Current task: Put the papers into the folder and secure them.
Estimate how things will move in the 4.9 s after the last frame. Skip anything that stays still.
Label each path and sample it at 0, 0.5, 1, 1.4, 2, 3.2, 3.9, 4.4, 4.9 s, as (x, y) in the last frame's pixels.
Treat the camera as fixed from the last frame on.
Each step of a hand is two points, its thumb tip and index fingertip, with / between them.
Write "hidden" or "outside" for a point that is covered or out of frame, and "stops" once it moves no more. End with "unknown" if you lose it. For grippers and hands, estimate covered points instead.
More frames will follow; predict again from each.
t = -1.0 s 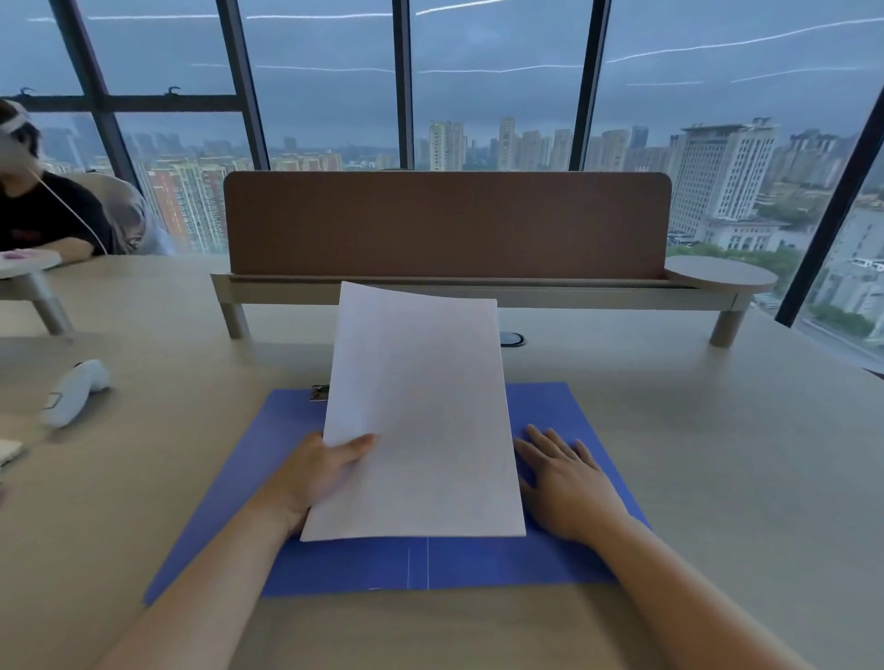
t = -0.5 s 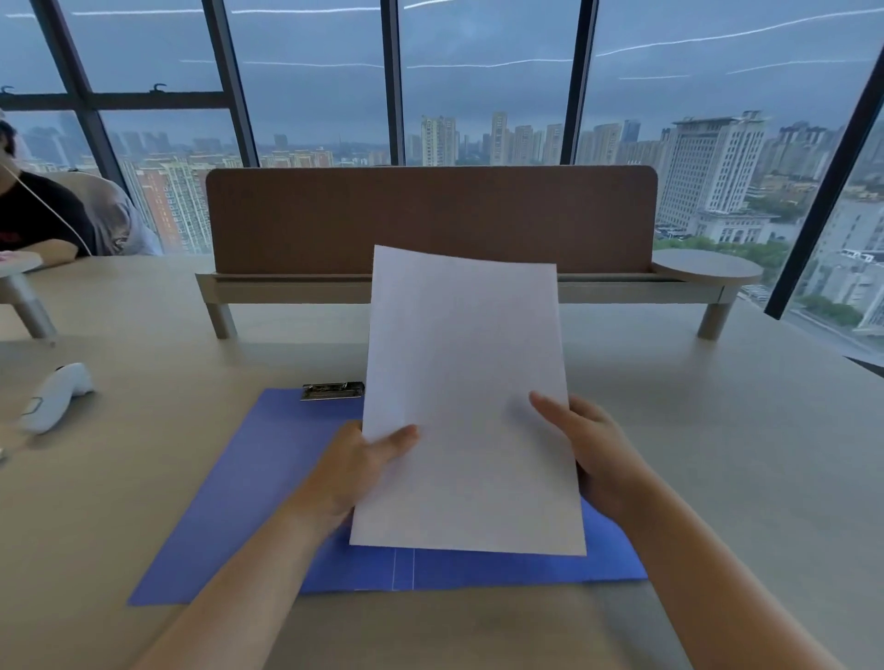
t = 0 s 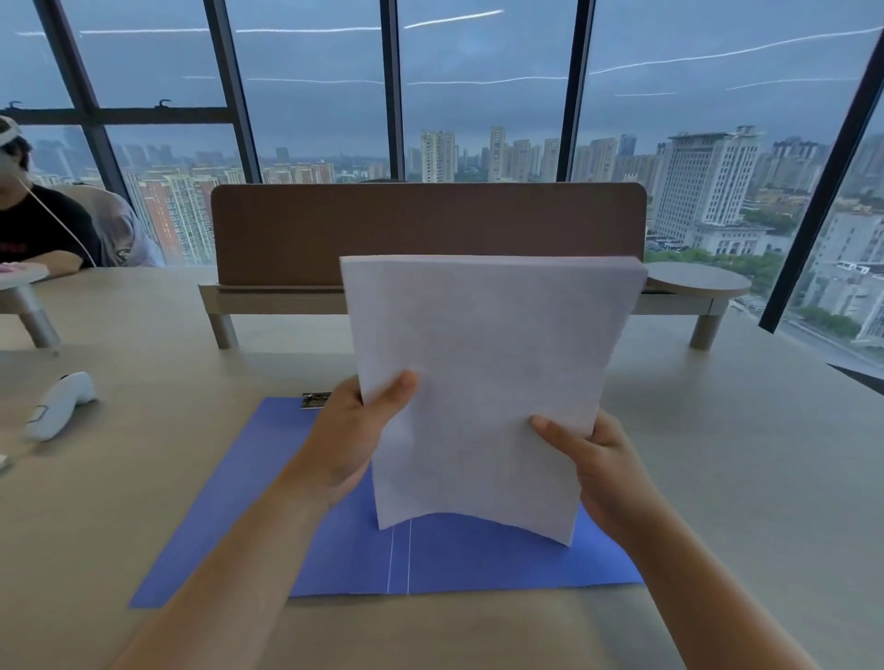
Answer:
stack of white papers: (486, 398) (496, 401) (539, 459) (522, 465) (510, 472) stops
left hand: (413, 379)/(435, 372) (436, 366)/(447, 375) (416, 441)/(414, 421) (428, 445)/(418, 415) (422, 445)/(414, 413) (425, 451)/(426, 429) (424, 487)/(427, 464) (419, 477)/(423, 456) (423, 487)/(427, 466)
right hand: (538, 421)/(527, 407) (539, 410)/(528, 422) (580, 455)/(577, 459) (561, 456)/(560, 461) (548, 458)/(547, 463) (541, 456)/(557, 451) (549, 450)/(579, 446) stops

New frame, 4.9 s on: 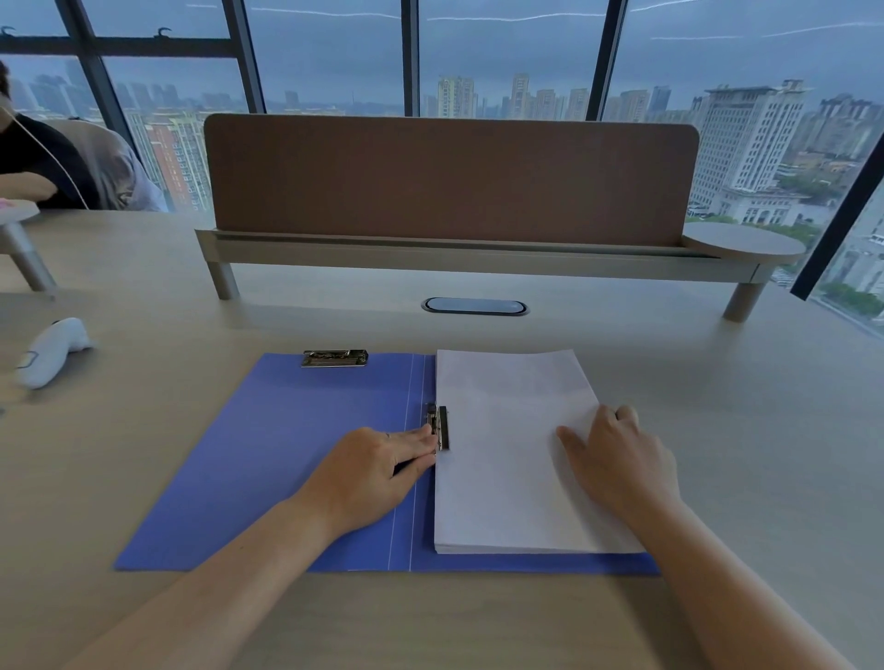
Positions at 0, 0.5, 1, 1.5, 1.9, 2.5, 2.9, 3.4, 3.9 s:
blue folder with metal clips: (413, 477) (413, 477) (413, 477) (413, 477) (413, 477) (394, 451) (539, 451) (531, 455) (636, 450)
left hand: (430, 458)/(435, 434) (427, 463)/(435, 436) (423, 460)/(439, 442) (365, 423)/(345, 402) (279, 420)/(248, 405) (474, 288)/(445, 257) (600, 453)/(571, 414) (488, 437)/(494, 411) (596, 428)/(597, 401)
right hand: (569, 422)/(601, 425) (568, 422)/(601, 425) (568, 423)/(600, 420) (484, 459)/(496, 433) (470, 465)/(483, 431) (467, 468)/(481, 431) (524, 487)/(544, 472) (635, 405)/(627, 391) (612, 441)/(616, 409)

